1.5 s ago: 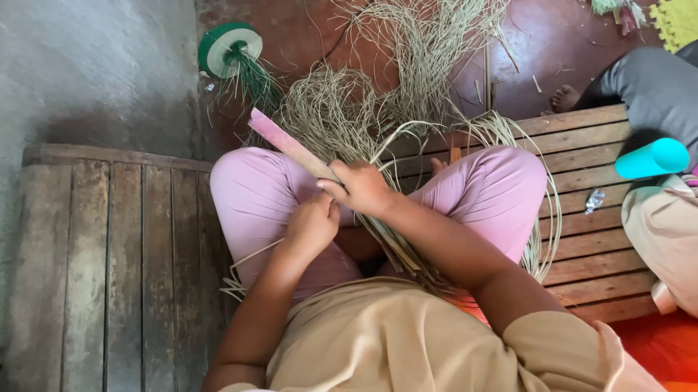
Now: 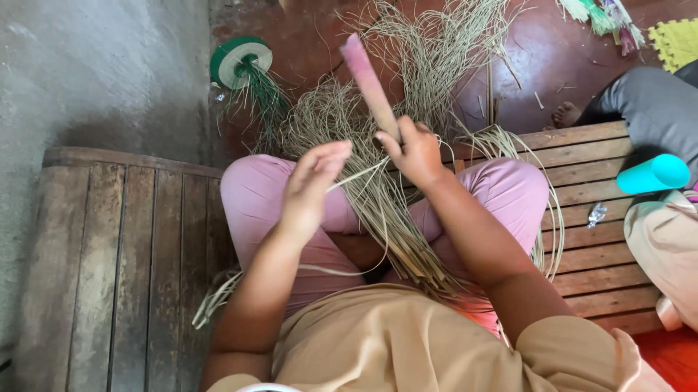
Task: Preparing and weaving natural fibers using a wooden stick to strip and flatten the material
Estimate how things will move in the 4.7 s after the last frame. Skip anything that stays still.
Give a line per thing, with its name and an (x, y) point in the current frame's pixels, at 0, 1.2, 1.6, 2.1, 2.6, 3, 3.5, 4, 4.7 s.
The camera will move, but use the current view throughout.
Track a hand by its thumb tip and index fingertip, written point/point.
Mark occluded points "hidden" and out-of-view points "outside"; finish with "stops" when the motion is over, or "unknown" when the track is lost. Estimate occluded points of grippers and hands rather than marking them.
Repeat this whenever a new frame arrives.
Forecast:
flat wooden stick with pink tip: (382, 111) (361, 120) (382, 102) (417, 95) (379, 134) (360, 157) (352, 145) (356, 137) (363, 139)
small bunch of long pale fiber strips: (333, 187) (361, 186) (349, 213) (300, 193) (300, 135) (340, 132) (360, 160) (364, 157) (369, 160)
left hand: (337, 163)/(345, 143) (364, 191)/(363, 193) (340, 228)/(347, 233) (270, 215)/(280, 212) (292, 148)/(306, 147) (336, 135)/(347, 141) (358, 164)/(360, 168) (362, 168)/(363, 167) (362, 163)/(368, 161)
right hand: (377, 138)/(396, 132) (357, 135)/(374, 132) (379, 117)/(393, 117) (409, 109)/(423, 115) (378, 141)/(380, 143) (361, 168)/(365, 151) (356, 170)/(355, 147) (360, 159)/(355, 151) (365, 151)/(367, 144)

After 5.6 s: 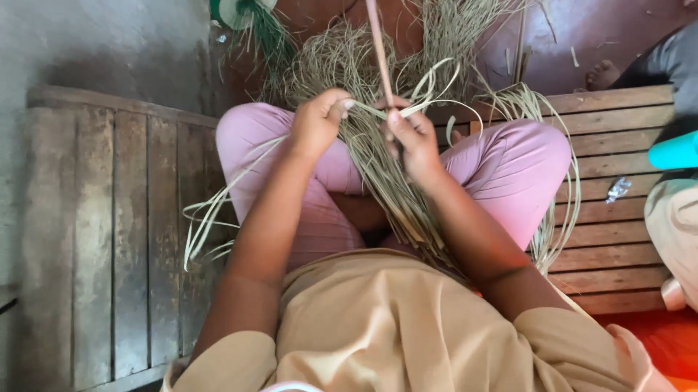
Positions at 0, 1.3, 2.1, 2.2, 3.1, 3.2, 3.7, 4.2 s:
flat wooden stick with pink tip: (386, 85) (399, 83) (385, 88) (386, 85) (381, 96) (386, 99) (402, 128) (445, 58)
small bunch of long pale fiber strips: (349, 105) (357, 114) (345, 115) (344, 112) (312, 90) (305, 90) (297, 90) (317, 99)
left hand: (348, 102)/(352, 101) (391, 123)/(386, 110) (368, 118)/(376, 112) (366, 118)/(375, 114) (341, 93)/(341, 96) (327, 91)/(330, 93) (323, 92)/(331, 96) (330, 98)/(341, 103)
right hand: (395, 110)/(382, 102) (400, 107)/(389, 103) (385, 112)/(376, 107) (384, 109)/(377, 105) (385, 120)/(382, 114) (390, 125)/(386, 120) (403, 157)/(403, 147) (431, 85)/(443, 77)

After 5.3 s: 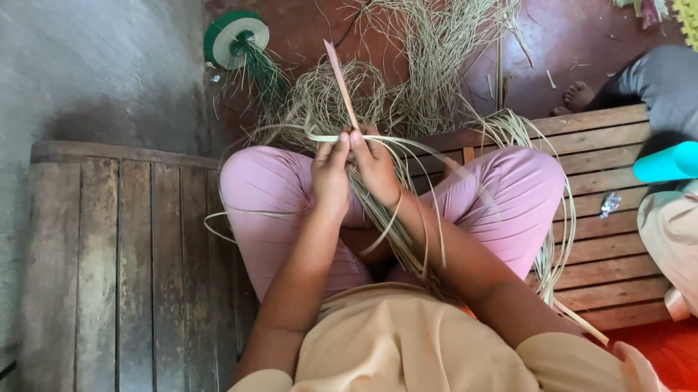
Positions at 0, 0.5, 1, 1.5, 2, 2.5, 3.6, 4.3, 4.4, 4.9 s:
flat wooden stick with pink tip: (352, 115) (346, 126) (352, 122) (342, 137) (351, 151) (410, 115) (391, 98) (395, 103) (393, 105) (411, 90)
small bunch of long pale fiber strips: (340, 138) (346, 144) (353, 142) (361, 152) (380, 160) (379, 143) (351, 125) (345, 133) (349, 133) (334, 134)
left hand: (345, 136)/(348, 139) (345, 143)/(345, 145) (347, 140)/(349, 150) (339, 144)/(339, 146) (341, 143)/(342, 150) (336, 140)/(337, 145) (351, 121)/(358, 120) (372, 139)/(372, 135) (373, 139)/(373, 136) (351, 143)/(359, 140)
right hand: (350, 133)/(343, 134) (345, 136)/(342, 137) (352, 135)/(345, 144) (344, 151)/(341, 145) (359, 169)/(355, 157) (419, 128)/(400, 141) (383, 119)/(396, 116) (384, 129)/(395, 126) (384, 129)/(398, 130) (400, 105)/(415, 103)

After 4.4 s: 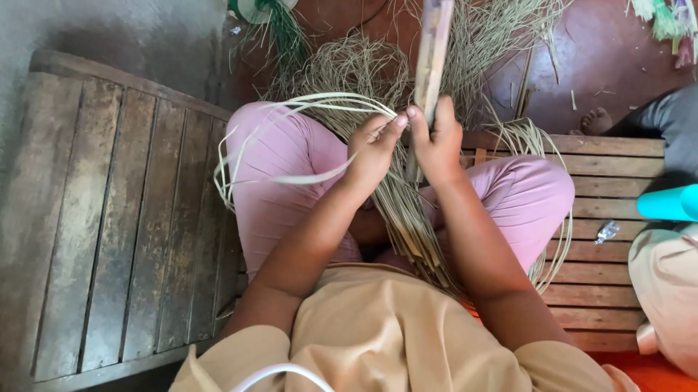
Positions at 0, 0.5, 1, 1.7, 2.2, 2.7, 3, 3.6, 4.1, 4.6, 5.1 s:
flat wooden stick with pink tip: (428, 87) (445, 78) (431, 102) (484, 79) (420, 103) (532, 75) (460, 86) (447, 94) (423, 98) (410, 107) (404, 117)
small bunch of long pale fiber strips: (376, 108) (360, 106) (348, 113) (325, 90) (330, 130) (364, 91) (360, 91) (390, 99) (372, 82) (407, 146) (407, 157)
left hand: (399, 119)/(400, 117) (379, 117)/(386, 116) (378, 124)/(383, 122) (270, 65)/(276, 65) (399, 107)/(398, 77) (339, 74)/(350, 67) (390, 100)/(398, 90) (426, 155)/(421, 122) (329, 58)/(361, 50) (419, 150)/(409, 136) (406, 160)/(401, 162)
right hand: (413, 110)/(426, 115) (431, 91)/(446, 92) (417, 104)/(415, 98) (478, 80)/(485, 89) (411, 105)/(405, 101) (520, 74)/(524, 80) (452, 101)/(439, 84) (434, 105)/(433, 109) (416, 113)/(428, 112) (406, 122)/(417, 115) (394, 129)/(416, 121)

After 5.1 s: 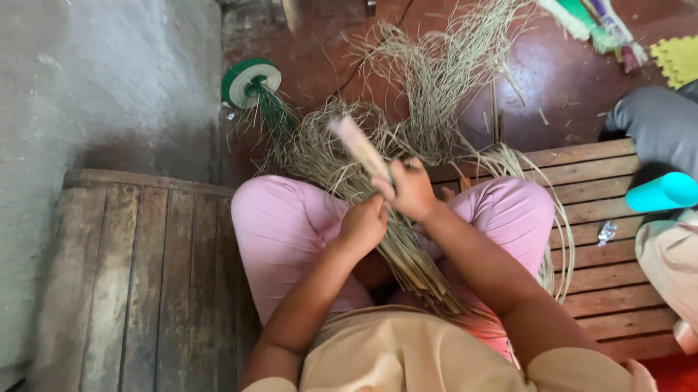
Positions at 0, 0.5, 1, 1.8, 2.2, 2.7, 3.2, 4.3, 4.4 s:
flat wooden stick with pink tip: (377, 169) (400, 143) (359, 177) (393, 147) (364, 175) (404, 139) (369, 169) (363, 193) (360, 189)
small bunch of long pale fiber strips: (387, 201) (375, 193) (355, 202) (370, 193) (359, 198) (386, 206) (355, 199) (354, 234) (356, 233)
left hand: (386, 204)/(383, 207) (370, 211)/(363, 214) (369, 212)/(365, 218) (365, 209)/(362, 213) (366, 208)/(367, 208) (376, 227)/(374, 231) (372, 211)/(367, 212) (362, 206)/(364, 220) (366, 202)/(365, 216)
right hand: (371, 180)/(388, 169) (395, 154)/(404, 154) (352, 187)/(367, 180) (375, 163)/(386, 160) (356, 187)/(371, 174) (394, 150)/(406, 155) (358, 182)/(366, 169) (356, 201)/(364, 193) (355, 198)/(365, 192)

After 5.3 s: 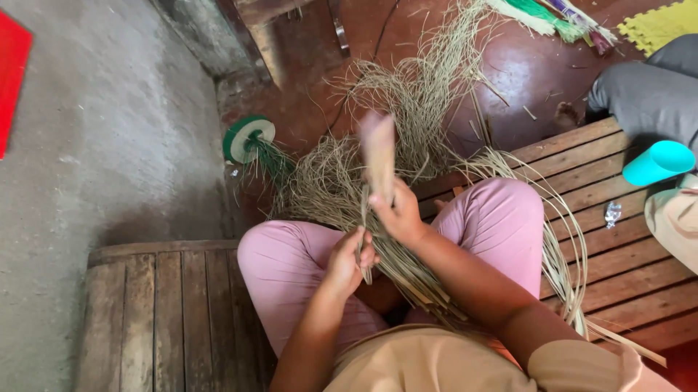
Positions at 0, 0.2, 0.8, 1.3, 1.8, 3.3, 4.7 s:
flat wooden stick with pink tip: (382, 183) (360, 218) (377, 167) (376, 179) (381, 177) (347, 202) (344, 207)
small bunch of long pale fiber strips: (363, 229) (363, 251) (363, 215) (380, 209) (363, 224) (355, 232) (350, 230)
left hand: (360, 228)/(370, 239) (364, 229)/(368, 241) (358, 238)/(365, 227) (379, 261)/(372, 235) (349, 248)/(353, 236) (356, 240)/(348, 246) (352, 235)/(346, 240)
right hand: (364, 197)/(368, 180) (352, 226)/(360, 218) (372, 177)/(372, 178) (358, 194)/(365, 191) (369, 186)/(387, 188) (347, 219)/(353, 209) (343, 222)/(350, 213)

